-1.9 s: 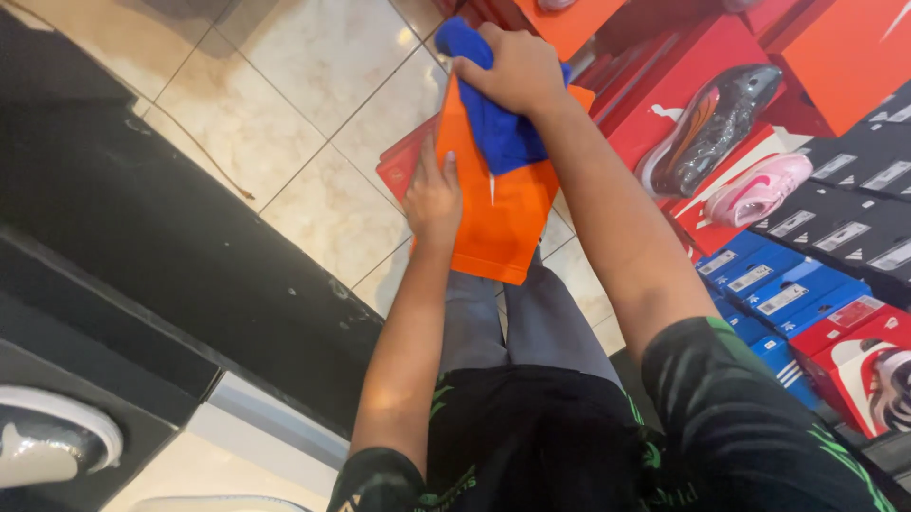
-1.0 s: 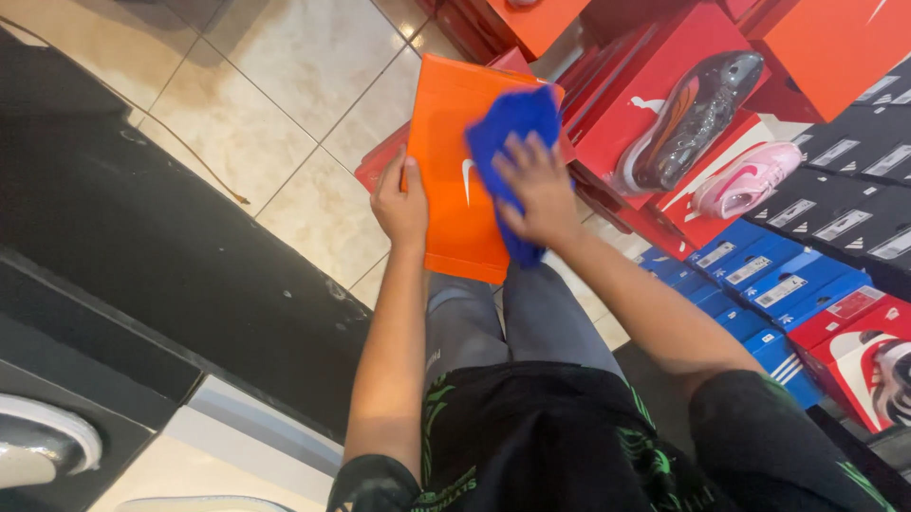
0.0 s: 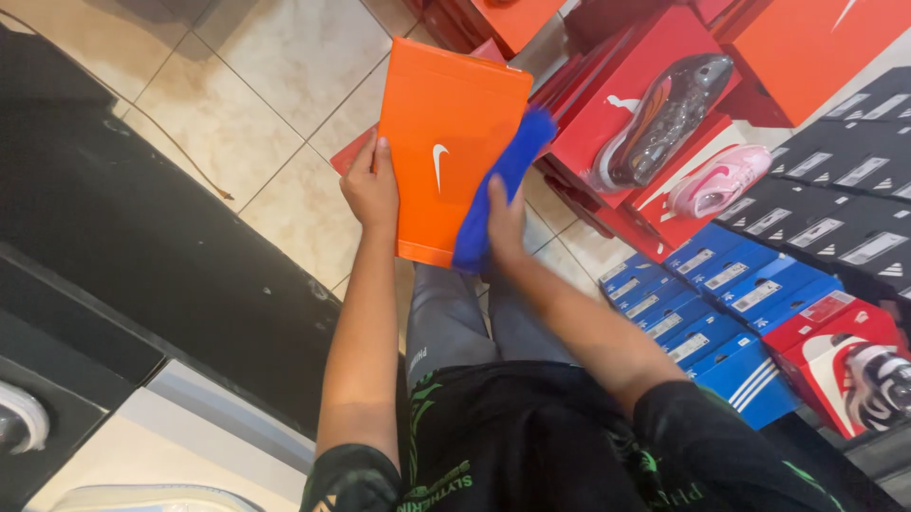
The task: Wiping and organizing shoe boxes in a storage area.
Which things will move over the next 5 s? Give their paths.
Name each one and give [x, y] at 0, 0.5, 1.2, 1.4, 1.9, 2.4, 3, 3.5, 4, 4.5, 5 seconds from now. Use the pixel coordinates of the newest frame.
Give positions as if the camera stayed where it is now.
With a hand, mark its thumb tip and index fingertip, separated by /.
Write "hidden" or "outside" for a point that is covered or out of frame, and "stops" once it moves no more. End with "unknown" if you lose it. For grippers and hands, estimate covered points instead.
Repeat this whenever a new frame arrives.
blue cleaning cloth: [501, 185] [462, 165] [407, 161] [390, 167] [591, 143] [521, 121] [537, 82] [542, 79] [612, 168] [586, 100] [605, 120]
orange Nike shoe box: [446, 156] [449, 155] [454, 159] [450, 153] [513, 157] [510, 163] [511, 161] [512, 156] [508, 157] [500, 156] [489, 163]
left hand: [381, 141]/[374, 130] [376, 145]/[377, 129] [417, 160]/[393, 126] [383, 142]/[371, 118] [592, 199]/[599, 133] [510, 135]/[499, 112] [552, 105]/[536, 72] [548, 95]/[532, 70] [576, 181]/[570, 137] [611, 133]/[605, 85] [621, 164]/[631, 119]
right hand: [486, 179]/[505, 163] [442, 201]/[463, 150] [466, 174]/[482, 134] [465, 179]/[485, 130] [656, 175]/[620, 136] [628, 170]/[610, 143] [627, 175]/[610, 144] [626, 175]/[608, 142] [621, 171]/[597, 147] [618, 171]/[601, 138] [618, 185]/[600, 160]

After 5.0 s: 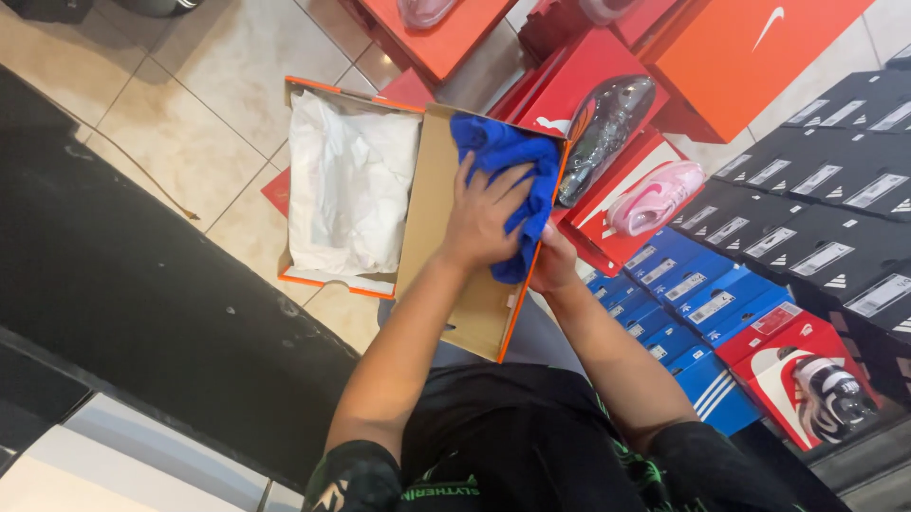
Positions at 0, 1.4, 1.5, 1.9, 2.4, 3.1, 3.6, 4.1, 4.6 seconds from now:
blue cleaning cloth: [512, 178] [527, 169] [532, 176] [474, 224] [466, 223] [487, 151] [494, 141] [468, 207] [517, 171]
orange Nike shoe box: [416, 210] [437, 203] [441, 200] [434, 201] [449, 203] [449, 208] [450, 201] [451, 195] [448, 207]
left hand: [531, 219]/[537, 177] [542, 222]/[558, 170] [535, 247]/[556, 200] [480, 287]/[491, 238] [459, 288]/[482, 232] [511, 192]/[501, 135] [517, 191]/[514, 135] [470, 282]/[488, 226] [538, 244]/[549, 170]
right hand: [541, 231]/[525, 205] [575, 207]/[535, 185] [578, 208]/[544, 192] [556, 220]/[537, 203] [572, 216]/[553, 199] [575, 204]/[539, 190] [576, 188]/[534, 176] [581, 200]/[550, 189] [582, 193]/[537, 178]

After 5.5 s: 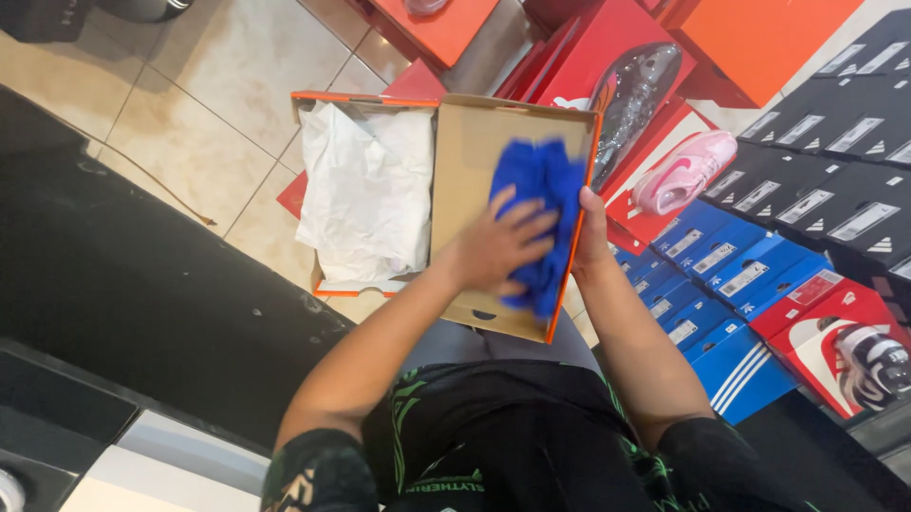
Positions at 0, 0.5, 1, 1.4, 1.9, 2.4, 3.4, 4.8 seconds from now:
blue cleaning cloth: [541, 213] [477, 156] [450, 187] [516, 187] [272, 369] [381, 344] [422, 366] [808, 249]
orange Nike shoe box: [441, 206] [444, 208] [431, 208] [437, 216] [369, 220] [414, 207] [509, 209] [816, 319]
left hand: [527, 285]/[555, 240] [500, 226]/[499, 164] [440, 264]/[477, 214] [534, 267]/[536, 220] [266, 381]/[317, 358] [369, 305]/[363, 306] [418, 309]/[423, 284] [847, 292]/[842, 245]
right hand: [585, 186]/[541, 181] [580, 186]/[537, 162] [568, 199]/[532, 189] [565, 196]/[526, 193] [387, 245]/[451, 154] [341, 206]/[358, 147] [535, 279]/[553, 234] [825, 341]/[831, 307]

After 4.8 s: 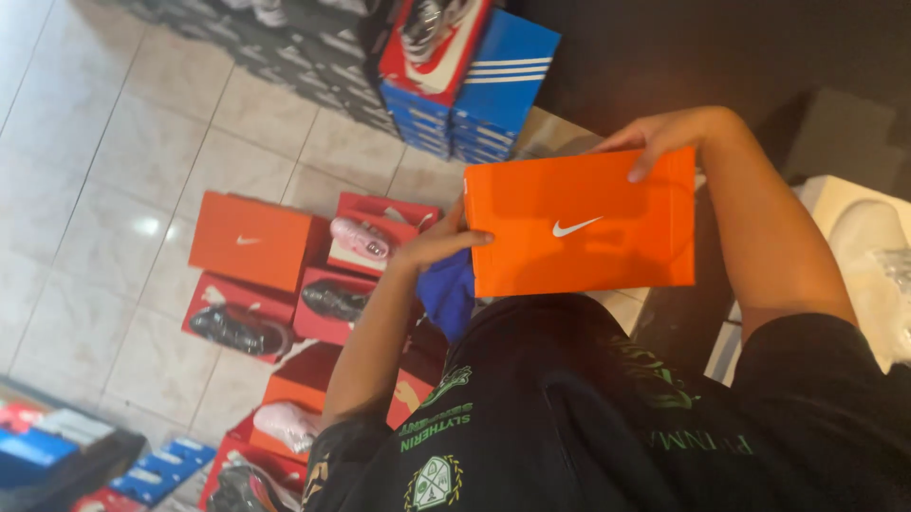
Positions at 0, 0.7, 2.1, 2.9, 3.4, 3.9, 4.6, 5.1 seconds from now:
blue cleaning cloth: [447, 289] [490, 202] [416, 126] [417, 157] [437, 159] [286, 379] outside outside
orange Nike shoe box: [581, 225] [513, 82] [420, 66] [429, 72] [429, 72] [429, 72] hidden hidden
left hand: [509, 234]/[480, 186] [489, 139]/[460, 138] [389, 88]/[389, 95] [397, 122]/[395, 136] [432, 179]/[437, 154] [277, 465]/[245, 395] outside outside
right hand: [635, 191]/[587, 165] [514, 133]/[523, 140] [437, 94]/[442, 88] [457, 146]/[462, 145] [493, 226]/[465, 225] [378, 317]/[324, 324] outside outside

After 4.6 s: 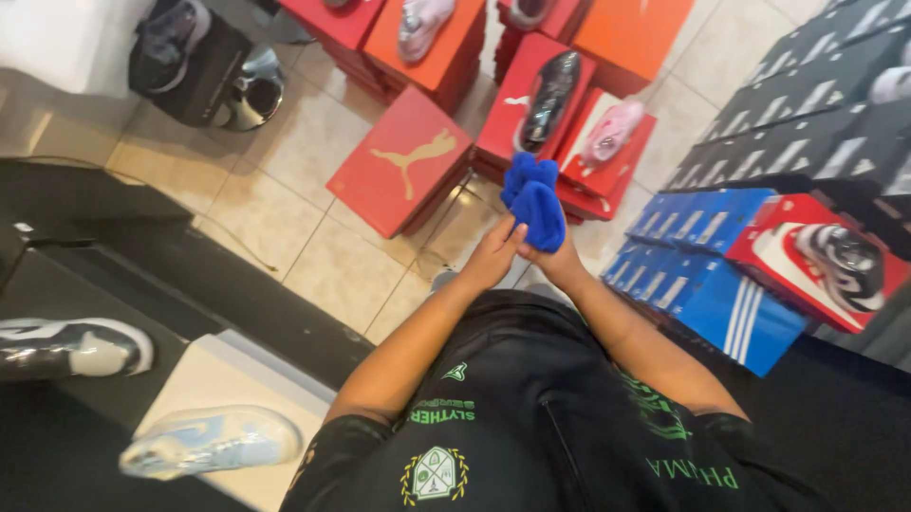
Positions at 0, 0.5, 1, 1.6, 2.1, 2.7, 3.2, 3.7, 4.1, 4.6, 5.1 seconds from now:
blue cleaning cloth: [535, 202] [511, 191] [706, 117] [691, 67] outside outside [739, 12] [601, 109] [513, 128] [446, 125] [370, 74]
orange Nike shoe box: [633, 31] [633, 31] [633, 31] [633, 31] [633, 31] outside outside [509, 91] [431, 130] [379, 131] [237, 26]
left hand: [528, 228]/[536, 216] [470, 201]/[475, 186] [546, 118]/[549, 109] [570, 85]/[568, 85] [593, 34]/[585, 54] outside/[595, 12] outside/[577, 5] [457, 113]/[446, 126] [387, 141]/[384, 164] [352, 161]/[347, 181] [206, 13]/[257, 27]
right hand: [516, 255]/[540, 204] [515, 199]/[527, 179] [704, 114]/[721, 110] [694, 66]/[705, 43] outside outside [747, 4]/outside [612, 105]/[612, 77] [514, 112]/[514, 101] [441, 118]/[450, 102] [361, 120]/[362, 86]

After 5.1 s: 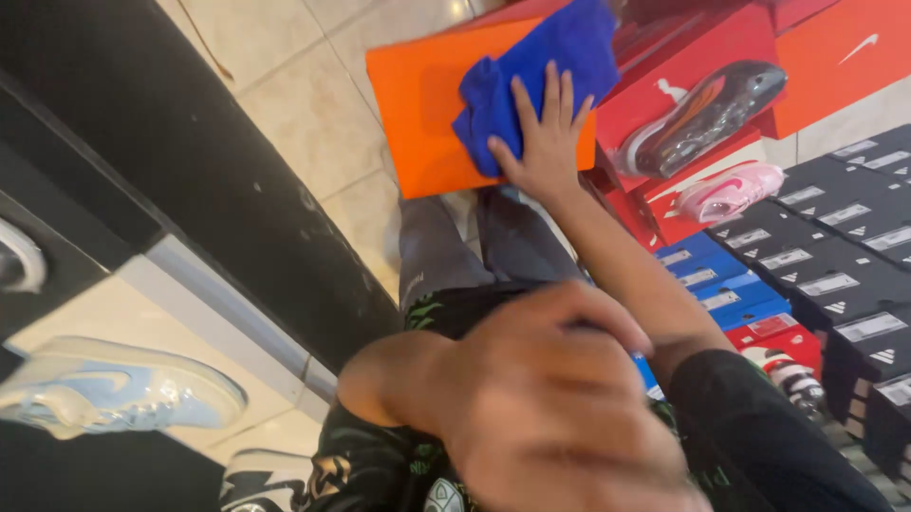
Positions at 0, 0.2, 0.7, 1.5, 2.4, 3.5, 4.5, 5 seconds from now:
blue cleaning cloth: [534, 82] [473, 80] [469, 82] [566, 52] [502, 123] [409, 62] [568, 22] [478, 51]
orange Nike shoe box: [470, 111] [470, 111] [470, 111] [482, 98] [512, 85] [500, 103] [499, 114] [492, 110]
left hand: [607, 452]/[637, 428] [575, 401]/[563, 443] [473, 322]/[533, 384] [399, 81]/[382, 57] [399, 79]/[387, 55] [394, 87]/[378, 64] stops
right hand: [482, 142]/[508, 83] [452, 144]/[452, 93] [462, 159]/[447, 99] [524, 111]/[541, 42] [504, 171]/[485, 118] [389, 67]/[403, 43] [529, 27]/[555, 6] [452, 44]/[475, 27]

